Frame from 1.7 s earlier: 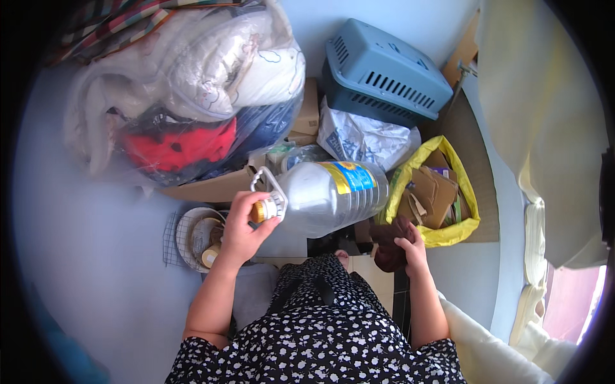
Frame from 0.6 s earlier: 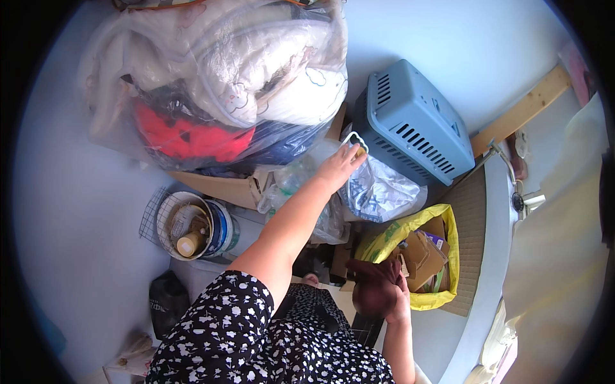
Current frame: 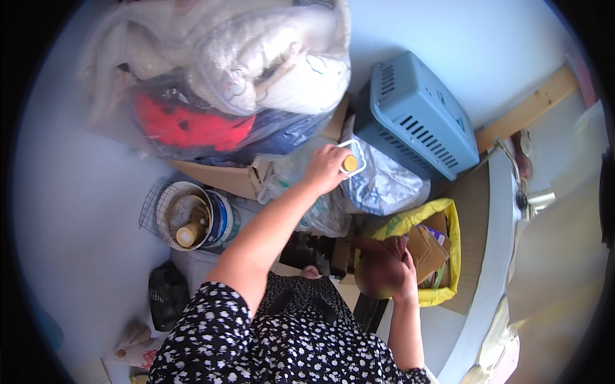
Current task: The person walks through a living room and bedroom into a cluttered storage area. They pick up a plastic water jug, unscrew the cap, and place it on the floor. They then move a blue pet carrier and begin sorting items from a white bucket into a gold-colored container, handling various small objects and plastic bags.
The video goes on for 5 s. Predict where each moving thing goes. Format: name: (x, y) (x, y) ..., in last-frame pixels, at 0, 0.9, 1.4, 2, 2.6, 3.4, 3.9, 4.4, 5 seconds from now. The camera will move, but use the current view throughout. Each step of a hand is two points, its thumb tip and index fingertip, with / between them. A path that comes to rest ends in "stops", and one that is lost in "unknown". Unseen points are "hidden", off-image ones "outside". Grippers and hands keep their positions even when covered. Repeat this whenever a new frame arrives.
large clear plastic jug: (315, 171) (295, 235) (281, 252) (264, 275) (248, 264) (270, 263) (241, 242) stops
yellow screw cap: (350, 163) (282, 202) (281, 251) (270, 258) (333, 261) (339, 283) (318, 296) (302, 292) (303, 246)
dark maroon cloth: (381, 265) (392, 266) (400, 264) stops
left hand: (347, 173)/(349, 155) (290, 224)/(281, 187) (293, 260)/(273, 215) (279, 271)/(276, 235) (252, 278)/(242, 246) (238, 242)/(233, 237) (225, 264)/(217, 258) (214, 259)/(214, 255) (205, 248)/(205, 245)
right hand: (396, 262)/(397, 243) (405, 266)/(422, 253) (271, 264)/(289, 237) (269, 263)/(273, 247) (340, 272)/(330, 251) (343, 273)/(342, 274) (323, 288)/(323, 289) (310, 285)/(310, 285) (309, 235)/(307, 237)

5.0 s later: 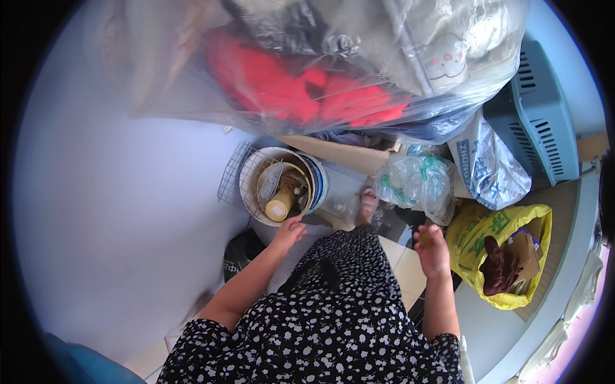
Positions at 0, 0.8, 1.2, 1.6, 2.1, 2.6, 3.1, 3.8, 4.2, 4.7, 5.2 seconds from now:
large clear plastic jug: (346, 204) (346, 204) (346, 204) (346, 204) (346, 204) (346, 204) (346, 204) (419, 251) (411, 223) (393, 219) (364, 240)
yellow screw cap: (425, 238) (415, 277) (413, 262) (425, 273) (414, 309) (409, 309) hidden hidden hidden hidden hidden
left hand: (303, 224)/(301, 219) (296, 244)/(298, 240) (304, 239)/(307, 236) (307, 228)/(308, 225) (344, 240)/(344, 235) (334, 247)/(335, 242) (355, 247)/(358, 239) (412, 247)/(421, 237) (412, 239)/(419, 223) (385, 226)/(388, 215) (348, 239)/(352, 232)
right hand: (433, 227)/(431, 228) (424, 272)/(424, 271) (422, 253)/(421, 254) (434, 266)/(432, 268) (421, 306)/(421, 304) (420, 303)/(414, 302) (411, 296)/(414, 290) (425, 278)/(423, 284) (414, 253)/(427, 250) (407, 240)/(419, 226) (374, 256)/(377, 249)

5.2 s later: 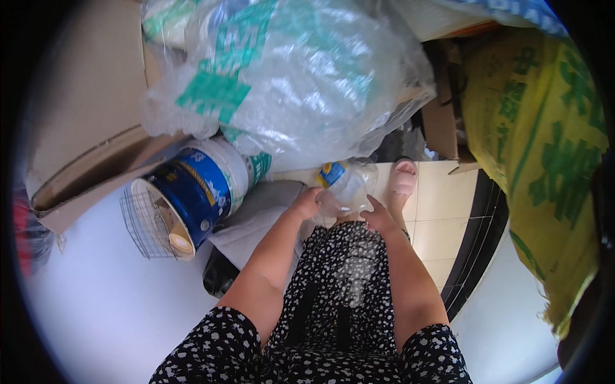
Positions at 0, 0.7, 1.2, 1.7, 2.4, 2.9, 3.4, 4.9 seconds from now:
large clear plastic jug: (344, 190) (348, 187) hidden hidden (347, 173) (369, 234) (355, 259) (170, 294)
left hand: (319, 203)/(321, 188) (321, 221)/(326, 217) (324, 206)/(327, 199) (318, 195)/(315, 188) (327, 199)/(327, 191) (325, 295)/(350, 264) unknown
right hand: (362, 214)/(367, 196) (332, 219)/(338, 204) (342, 211)/(352, 200) (341, 209)/(342, 198) (338, 201)/(348, 186) (384, 264)/(389, 228) unknown

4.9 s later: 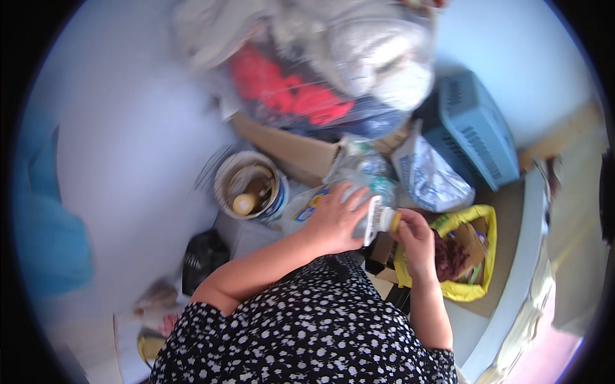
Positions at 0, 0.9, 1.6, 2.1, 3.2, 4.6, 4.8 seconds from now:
large clear plastic jug: (327, 209) (282, 227) (297, 238) (302, 240) (327, 243) (333, 248) (332, 228)
yellow screw cap: (395, 222) hidden hidden (347, 232) (380, 246) (366, 254) (357, 246)
left hand: (359, 238)/(373, 198) (328, 247)/(330, 205) (323, 253)/(331, 211) (328, 253)/(336, 213) (344, 258)/(361, 220) (339, 267)/(365, 234) (329, 253)/(351, 220)
right hand: (401, 222)/(398, 211) (345, 221)/(360, 221) (355, 234)/(333, 222) (362, 241)/(347, 224) (386, 257)/(378, 236) (358, 265)/(373, 246) (348, 254)/(364, 233)

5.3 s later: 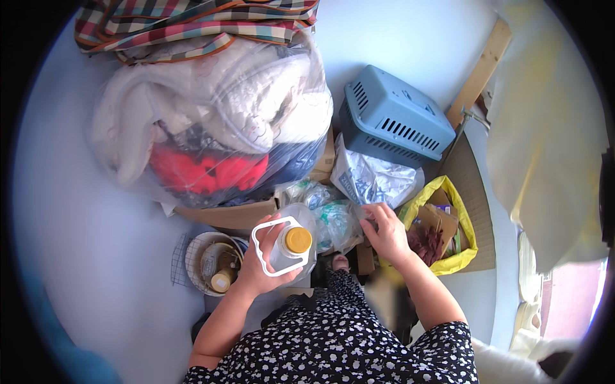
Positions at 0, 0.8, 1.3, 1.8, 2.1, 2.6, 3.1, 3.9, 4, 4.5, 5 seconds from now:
large clear plastic jug: (291, 240) (322, 169) (328, 165) (327, 161) (306, 166) (277, 178) (300, 178) (309, 182) (307, 183) (325, 174) (333, 155)
yellow screw cap: (298, 240) (331, 173) (329, 168) (308, 158) (280, 169) (253, 166) (261, 159) (267, 161) (266, 162) (296, 169) (312, 195)
blue pet carrier: (394, 117) (386, 118) (390, 120) (393, 104) (411, 111) (457, 189) (470, 211) (471, 212) (466, 211) (479, 194) (479, 194)
white woven sack with blue print: (375, 180) (375, 180) (375, 180) (375, 180) (375, 180) (375, 180) (375, 180) (375, 180) (375, 180) (378, 163) (377, 166)
left hand: (299, 266)/(285, 223) (341, 199)/(314, 157) (342, 194)/(314, 153) (335, 185)/(296, 151) (311, 195)/(271, 159) (272, 199)/(252, 158) (282, 193)/(269, 155) (286, 197)/(277, 156) (286, 197)/(275, 157) (313, 198)/(293, 153) (323, 174)/(306, 146)
right hand: (365, 223)/(367, 208) (416, 107)/(418, 108) (418, 109)/(422, 106) (424, 79)/(432, 74) (468, 74)/(471, 71) (515, 151)/(518, 147) (517, 186)/(523, 181) (454, 197)/(463, 188) (470, 206)/(479, 200) (390, 168)/(402, 151) (380, 187)/(381, 185)

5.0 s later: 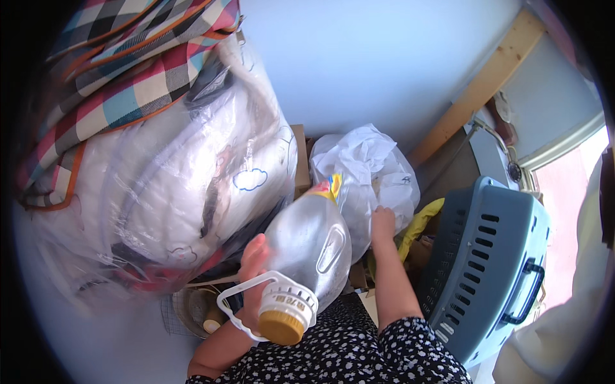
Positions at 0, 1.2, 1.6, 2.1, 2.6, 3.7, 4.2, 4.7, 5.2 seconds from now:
large clear plastic jug: (306, 254) (271, 259) (281, 259) (398, 244) (353, 205) hidden hidden hidden hidden
yellow screw cap: (282, 326) (232, 279) (261, 268) (407, 281) hidden hidden hidden hidden hidden
blue pet carrier: (485, 269) (485, 269) (485, 269) (485, 269) (485, 269) (485, 269) (476, 282) (478, 266) (476, 238)
white woven sack with blue print: (367, 182) (357, 208) (356, 243) (366, 284) (343, 226) (358, 195) (354, 198) (351, 205) (334, 223)
left hand: (294, 286)/(266, 246) (278, 304)/(224, 245) (294, 300)/(247, 248) (382, 263)/(406, 255) (353, 243)/(365, 232) (336, 205)/(336, 195) (312, 212)/(310, 197) (319, 247)/(324, 227) (374, 267)/(364, 221)
right hand: (371, 221)/(372, 218) (351, 215)/(355, 222) (425, 216)/(420, 209) (460, 200)/(452, 188) (419, 173)/(420, 164) (353, 240)/(365, 221) (506, 304)/(522, 290) (517, 292)/(523, 290) (532, 258)/(533, 259)

